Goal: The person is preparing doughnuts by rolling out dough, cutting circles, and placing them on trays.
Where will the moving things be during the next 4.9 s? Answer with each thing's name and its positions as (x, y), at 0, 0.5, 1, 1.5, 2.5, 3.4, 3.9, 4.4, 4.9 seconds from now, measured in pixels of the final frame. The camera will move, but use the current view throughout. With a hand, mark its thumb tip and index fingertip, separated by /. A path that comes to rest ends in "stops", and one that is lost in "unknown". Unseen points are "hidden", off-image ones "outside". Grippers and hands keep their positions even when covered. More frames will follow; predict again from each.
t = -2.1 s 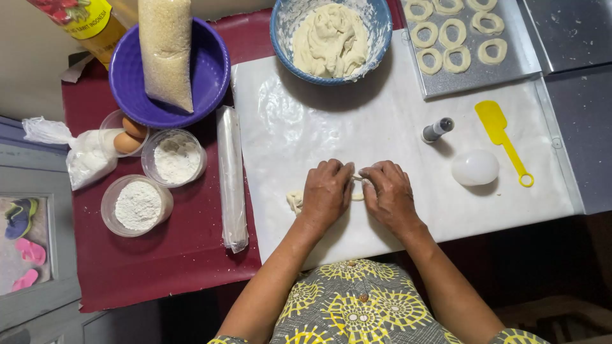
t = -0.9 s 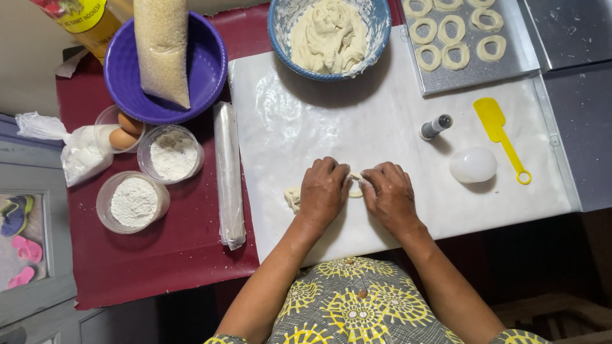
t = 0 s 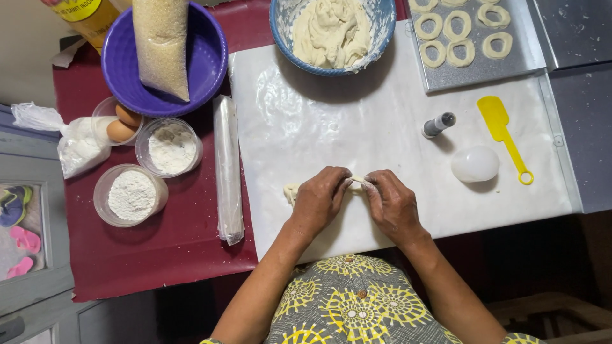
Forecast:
dough ring: (356, 184) (350, 183) (369, 176) (500, 108) outside outside outside outside outside
left hand: (350, 182)/(347, 176) (341, 180)/(341, 173) (362, 165)/(363, 157) (502, 92)/(506, 75) outside outside outside outside outside
right hand: (368, 185)/(368, 180) (362, 181)/(361, 177) (384, 171)/(381, 166) (528, 99)/(524, 98) outside outside outside outside outside

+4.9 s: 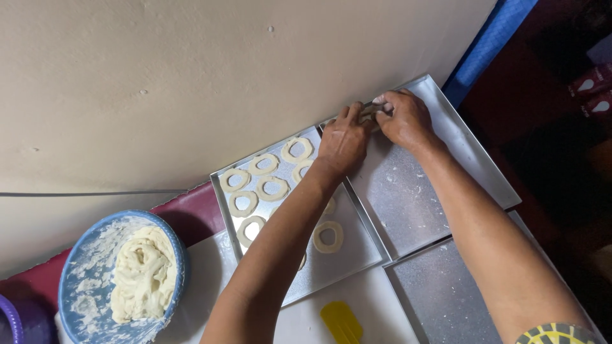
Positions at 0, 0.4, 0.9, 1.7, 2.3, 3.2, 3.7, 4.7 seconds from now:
dough ring: (370, 117) (377, 117) (354, 121) stops
left hand: (362, 134)/(376, 121) (357, 135)/(365, 114) (313, 160)/(324, 146) outside outside (114, 293)/(85, 260) (111, 280)/(110, 260) (115, 281)/(124, 264)
right hand: (379, 113)/(379, 103) (384, 124)/(379, 105) (408, 109)/(413, 105) outside outside (138, 261)/(128, 257) (114, 328)/(116, 323) outside

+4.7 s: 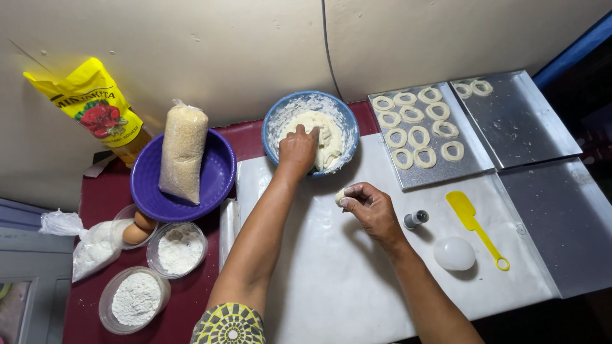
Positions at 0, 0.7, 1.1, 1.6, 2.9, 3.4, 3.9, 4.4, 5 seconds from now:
palm-sized piece of dough: (341, 198) (336, 274) hidden hidden (365, 309) (382, 325) (384, 313) (375, 310) (365, 306)
left hand: (312, 139)/(316, 132) (332, 239)/(350, 252) (343, 271)/(362, 253) (335, 284)/(356, 265) (342, 289)/(358, 290) (352, 277)/(360, 253) (362, 287)/(369, 265) (349, 279)/(352, 256) (329, 288)/(337, 260)
right hand: (342, 200)/(342, 195) (342, 263)/(339, 257) (345, 246)/(351, 209) (342, 276)/(342, 246) (381, 318)/(375, 282) (393, 342)/(369, 279) (377, 282)/(357, 249) (371, 298)/(355, 261) (368, 315)/(360, 284)

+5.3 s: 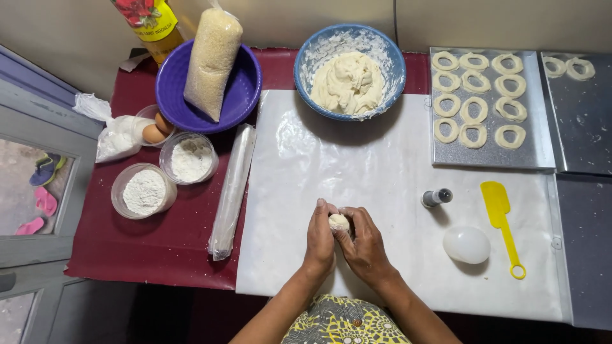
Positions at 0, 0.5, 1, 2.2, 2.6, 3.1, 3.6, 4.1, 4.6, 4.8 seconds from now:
palm-sized piece of dough: (338, 223) (339, 223) (346, 223) (343, 217) (336, 231) (339, 250) (321, 236) (313, 243) (317, 233) (312, 228)
left hand: (317, 203)/(338, 215) (318, 195)/(335, 213) (340, 212)/(337, 212) (338, 203)/(344, 216) (338, 202)/(345, 214) (351, 211)/(352, 220) (324, 208)/(329, 213) (320, 219)/(324, 223) (318, 217)/(326, 222) (305, 221)/(301, 205)
right hand: (335, 226)/(341, 211) (344, 226)/(338, 220) (349, 223)/(346, 222) (353, 220)/(350, 217) (362, 228)/(355, 222) (376, 213)/(372, 211) (340, 230)/(341, 220) (332, 235)/(328, 230) (337, 228)/(336, 226) (338, 226)/(340, 215)

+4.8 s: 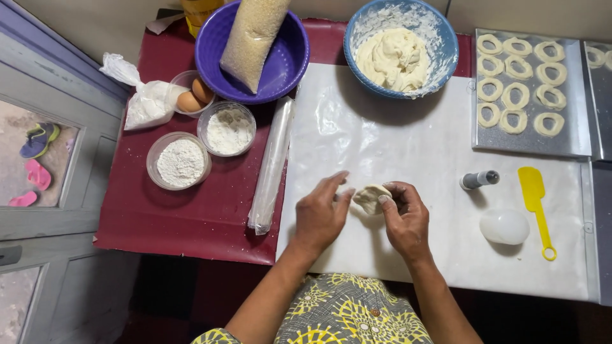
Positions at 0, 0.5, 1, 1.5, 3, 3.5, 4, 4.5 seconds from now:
plastic-wrapped rolling pin: (271, 165) (270, 162) (376, 188) (368, 197) (353, 201) (362, 179) (376, 181) (391, 183)
left hand: (352, 192)/(347, 174) (274, 185)/(252, 160) (337, 207)/(343, 174) (359, 168)/(347, 141) (351, 202)/(347, 166) (356, 154)/(344, 134) (354, 195)/(356, 171) (368, 173)/(379, 154)
right hand: (386, 198)/(387, 187) (395, 183)/(393, 175) (418, 174)/(418, 161) (383, 162)/(405, 141) (377, 197)/(402, 171) (386, 154)/(396, 157) (424, 126)/(417, 143) (402, 209)/(417, 177)

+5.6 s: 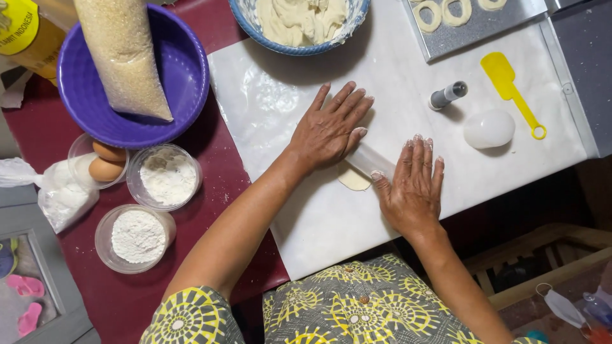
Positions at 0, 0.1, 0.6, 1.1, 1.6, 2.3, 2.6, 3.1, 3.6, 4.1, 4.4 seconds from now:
plastic-wrapped rolling pin: (367, 161) (369, 158) (383, 144) (387, 132) (380, 153) (345, 185) (345, 178) (334, 133) (332, 128) (341, 164) (345, 185)
left hand: (365, 129)/(369, 98) (368, 123)/(372, 94) (393, 97)/(384, 80) (406, 67)/(385, 71) (367, 111)/(359, 93) (323, 212)/(317, 184) (344, 210)/(323, 174) (319, 117)/(295, 81) (305, 101)/(277, 74) (325, 164)/(293, 133) (332, 200)/(303, 165)
right hand: (376, 173)/(411, 144) (380, 169)/(414, 140) (400, 145)/(413, 144) (423, 114)/(431, 127) (399, 169)/(411, 148) (382, 189)/(374, 165) (365, 182)/(378, 141) (338, 102)/(350, 66) (336, 83)/(357, 45) (350, 143)/(375, 102) (362, 181)/(385, 138)

